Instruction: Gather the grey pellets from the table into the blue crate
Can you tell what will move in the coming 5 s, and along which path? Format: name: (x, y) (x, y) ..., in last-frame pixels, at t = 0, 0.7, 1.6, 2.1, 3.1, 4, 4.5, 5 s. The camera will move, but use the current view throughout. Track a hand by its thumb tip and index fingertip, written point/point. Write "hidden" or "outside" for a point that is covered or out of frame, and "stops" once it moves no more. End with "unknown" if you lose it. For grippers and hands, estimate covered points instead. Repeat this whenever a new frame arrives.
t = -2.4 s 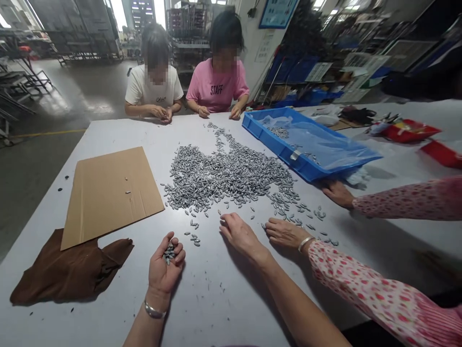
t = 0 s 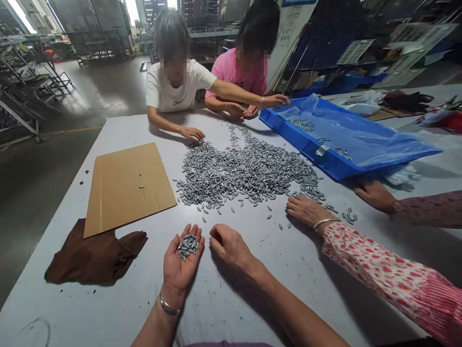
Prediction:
right hand: (213, 238)/(211, 240) (198, 225)/(195, 223) (241, 231)/(233, 225) (186, 248)/(181, 244) (210, 209)/(204, 204) (232, 228)/(225, 222) (203, 224)/(197, 219) (237, 228)/(228, 220)

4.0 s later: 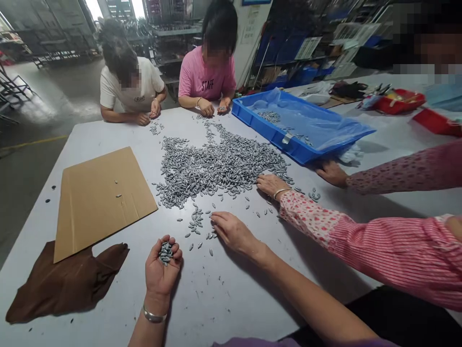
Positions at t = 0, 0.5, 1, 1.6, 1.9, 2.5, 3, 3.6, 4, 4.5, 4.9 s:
handful of grey pellets: (165, 253) (166, 252) (165, 252) (164, 252) (160, 252) (158, 251) (159, 253) (145, 254) (146, 253) (157, 255) (164, 255)
left hand: (163, 241)/(165, 239) (163, 242)/(165, 239) (162, 242)/(164, 239) (162, 241)/(163, 239) (158, 242)/(159, 239) (155, 242)/(156, 238) (157, 242)/(156, 239) (141, 244)/(141, 242) (143, 244)/(142, 241) (156, 243)/(156, 239) (172, 248)/(178, 242)
right hand: (213, 227)/(207, 221) (185, 227)/(179, 223) (218, 226)/(209, 219) (198, 238)/(189, 231) (220, 222)/(214, 211) (205, 228)/(199, 222) (208, 230)/(207, 218) (176, 278)/(170, 237) (172, 250)/(175, 249) (182, 231)/(185, 234) (167, 250)/(172, 257)

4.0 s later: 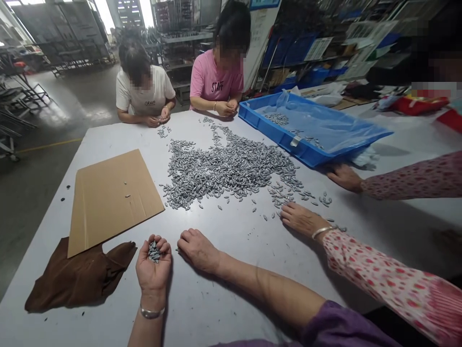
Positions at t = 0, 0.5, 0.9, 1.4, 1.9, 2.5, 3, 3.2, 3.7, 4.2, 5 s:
handful of grey pellets: (154, 252) (164, 254) (171, 254) (179, 255) (179, 258) (194, 257) (190, 256) (185, 258) (183, 259) (181, 257) (201, 262)
left hand: (150, 242)/(149, 240) (163, 242)/(163, 238) (178, 248)/(184, 242) (172, 245)/(177, 234) (169, 249)/(174, 236) (161, 261)/(167, 250) (173, 249)/(177, 235) (175, 249)/(177, 239) (177, 249)/(178, 240) (175, 249)/(175, 236) (180, 261)/(192, 236)
right hand: (178, 249)/(181, 249) (188, 232)/(191, 235) (174, 249)/(179, 256) (200, 228)/(192, 230) (193, 238)/(185, 238) (193, 239)/(187, 235) (196, 235)/(182, 233) (196, 237)/(180, 232) (210, 231)/(189, 225) (209, 231)/(194, 220) (200, 239)/(193, 236)

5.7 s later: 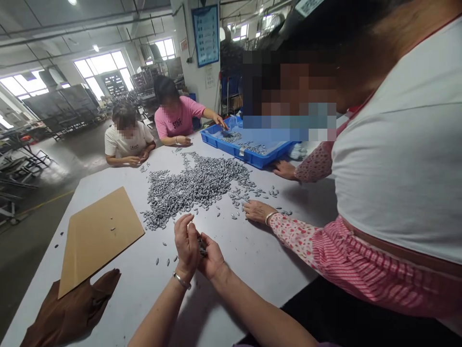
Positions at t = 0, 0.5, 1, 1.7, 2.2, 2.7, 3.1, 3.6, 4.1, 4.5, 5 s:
handful of grey pellets: (201, 247) (215, 226) (217, 225) (220, 223) (216, 233) (211, 232) (207, 228) (207, 230) (208, 232) (211, 237) (212, 234)
left hand: (194, 226)/(196, 219) (209, 190)/(209, 184) (219, 176)/(220, 175) (204, 219)/(208, 214) (212, 223)/(217, 217) (205, 224)/(207, 216) (193, 221)/(201, 211) (190, 222)/(198, 212) (192, 220)/(202, 213) (195, 221)/(202, 214) (165, 228)/(170, 223)
right hand: (197, 234)/(196, 236) (217, 218)/(216, 214) unknown

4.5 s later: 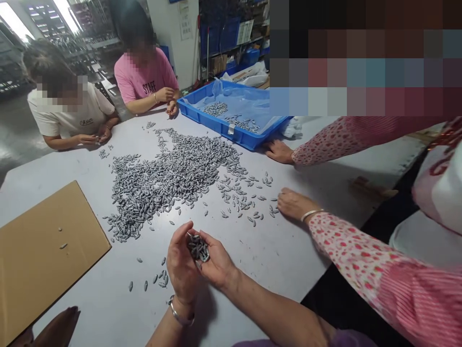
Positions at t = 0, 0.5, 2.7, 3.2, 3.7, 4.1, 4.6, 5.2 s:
small bunch of grey pellets: (160, 279) (160, 279) (160, 279) (160, 279) (150, 285) (149, 293) (148, 306) (143, 329)
left hand: (176, 243)/(185, 228) (132, 259)/(139, 247) (199, 298)/(207, 302) (137, 300)/(129, 276) (142, 287)/(144, 289) (135, 297)/(137, 300) (143, 293)/(151, 299) (139, 300)/(155, 305)

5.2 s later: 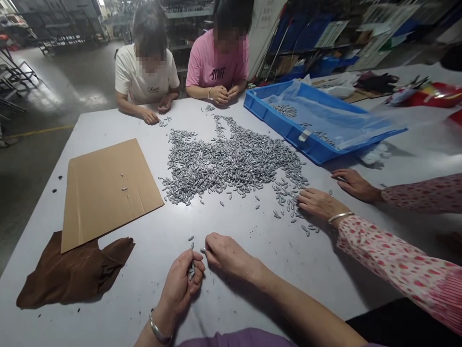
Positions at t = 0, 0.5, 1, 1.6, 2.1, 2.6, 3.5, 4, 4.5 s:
small bunch of grey pellets: (191, 272) (171, 264) (177, 265) (175, 268) (175, 265) (176, 263) (176, 262) (164, 259) (161, 257)
left hand: (192, 248)/(200, 258) (172, 244)/(178, 254) (177, 246)/(183, 251) (175, 245)/(180, 255) (179, 246)/(182, 254) (178, 245)/(182, 252) (178, 244)/(181, 252) (166, 244)/(168, 253) (161, 244)/(163, 250)
right hand: (212, 250)/(210, 254) (193, 246)/(191, 248) (199, 246)/(195, 247) (175, 207)/(171, 191) (214, 238)/(207, 234) (205, 246)/(196, 229) (224, 252)/(215, 246) (210, 255)/(202, 247) (208, 246)/(200, 236)

